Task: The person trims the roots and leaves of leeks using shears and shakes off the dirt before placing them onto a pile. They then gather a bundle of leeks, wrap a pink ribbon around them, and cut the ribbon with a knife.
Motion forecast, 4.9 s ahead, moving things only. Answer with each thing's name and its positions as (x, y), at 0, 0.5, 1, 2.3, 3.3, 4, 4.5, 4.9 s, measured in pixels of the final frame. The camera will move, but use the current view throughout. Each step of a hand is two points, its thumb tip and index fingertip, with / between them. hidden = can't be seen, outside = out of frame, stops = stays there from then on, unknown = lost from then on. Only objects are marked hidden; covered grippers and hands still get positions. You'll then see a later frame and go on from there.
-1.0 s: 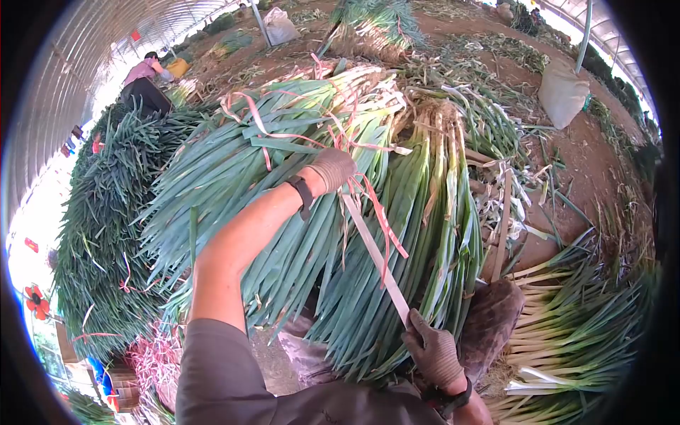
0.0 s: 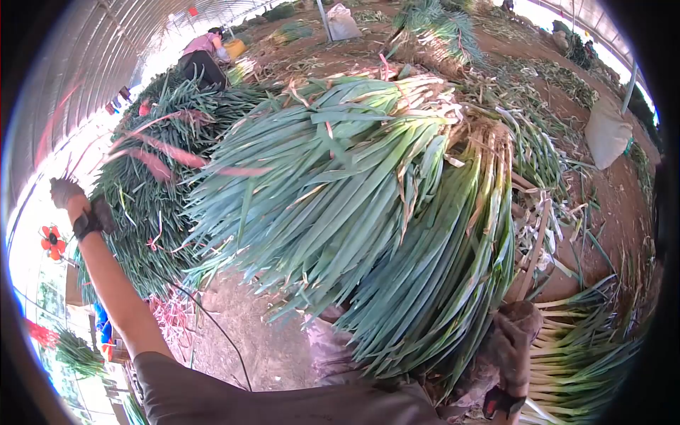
long knife: (381, 213) (356, 188) (344, 205) (348, 191) (349, 199) (345, 174) (435, 131) (408, 122)
bunch of pink ribbon: (143, 147) (232, 121) (331, 110) (327, 130) (328, 135) (313, 130) (219, 50) (347, 121)
left hand: (84, 166)/(80, 162) (223, 118)/(227, 115) (336, 100)/(341, 108) (323, 120)/(324, 119) (321, 126)/(318, 126) (307, 119)/(309, 122) (223, 34)/(222, 26) (348, 115)/(349, 113)
right hand: (496, 328)/(493, 312) (389, 252)/(395, 238) (377, 271)/(383, 252) (368, 264)/(381, 244) (375, 269)/(384, 249) (360, 229)/(368, 221) (453, 186)/(454, 187) (417, 156)/(421, 160)

